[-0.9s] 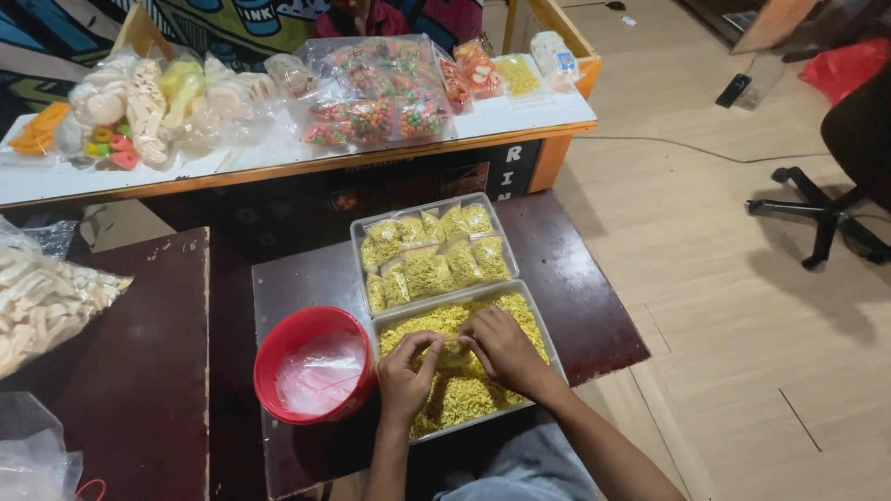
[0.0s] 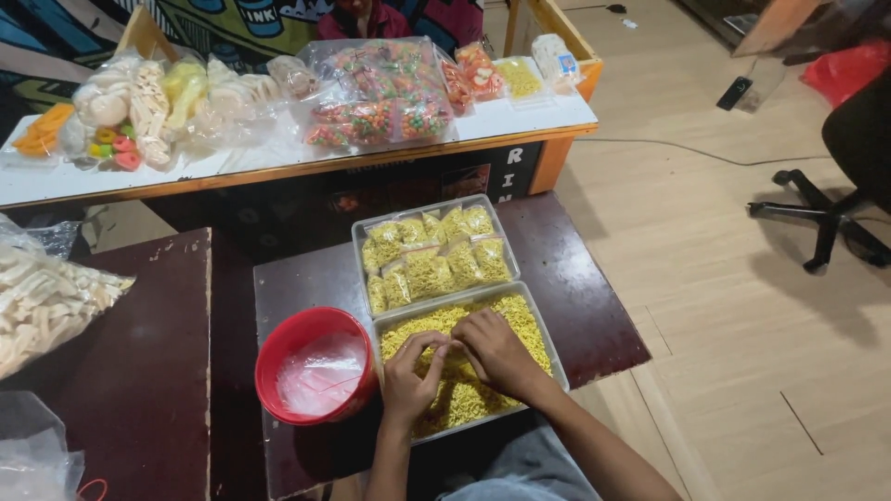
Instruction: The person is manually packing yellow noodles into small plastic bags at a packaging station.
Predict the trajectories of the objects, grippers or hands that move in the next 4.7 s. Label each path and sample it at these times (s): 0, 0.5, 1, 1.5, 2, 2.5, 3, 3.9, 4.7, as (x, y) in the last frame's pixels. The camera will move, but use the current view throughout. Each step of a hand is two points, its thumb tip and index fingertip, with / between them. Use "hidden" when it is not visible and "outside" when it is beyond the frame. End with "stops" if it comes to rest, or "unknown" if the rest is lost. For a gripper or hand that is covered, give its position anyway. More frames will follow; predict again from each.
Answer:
small filled bag of yellow noodles: (452, 358) (451, 357) (450, 355) (451, 350) (446, 220) stops
left hand: (445, 348)/(448, 341) (438, 350)/(437, 347) (437, 351)/(435, 350) (427, 343)/(425, 349) (445, 349)/(434, 354) (448, 356)/(440, 345) (326, 390)/(328, 373) (447, 345)/(441, 325) (416, 336)/(406, 317)
right hand: (455, 346)/(455, 341) (454, 349)/(462, 341) (461, 347)/(479, 339) (454, 378)/(445, 333) (442, 232)/(461, 223) (444, 266)/(451, 263) (455, 315)/(456, 316) (455, 359)/(451, 330) (463, 325)/(456, 320)

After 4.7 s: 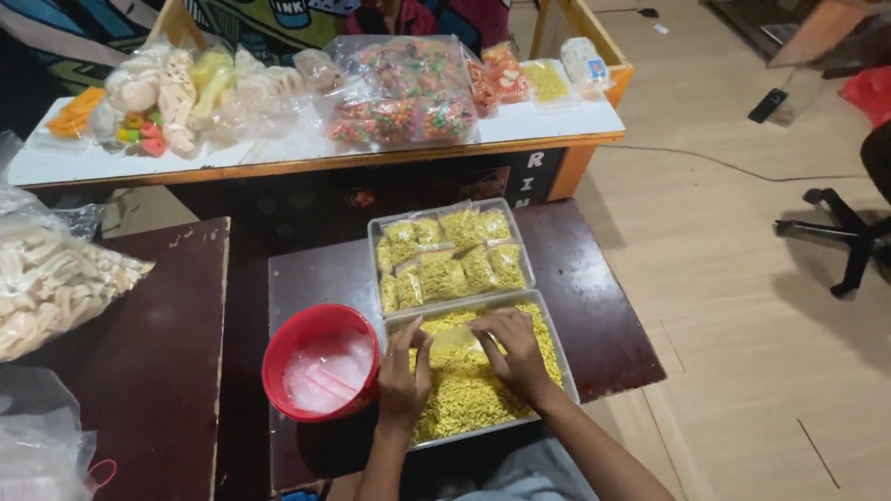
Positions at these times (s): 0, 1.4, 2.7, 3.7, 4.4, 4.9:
small plastic spoon: hidden (484, 346) (502, 376) (492, 349) (473, 342) (505, 347)
left hand: (428, 341)/(420, 322) (453, 357)/(441, 331) (444, 355)/(433, 334) (448, 356)/(435, 332) stops
right hand: (476, 333)/(469, 327) (494, 338)/(490, 339) (501, 378)/(508, 379) (505, 342)/(512, 346) (484, 335)/(497, 350) (519, 332)/(529, 347)

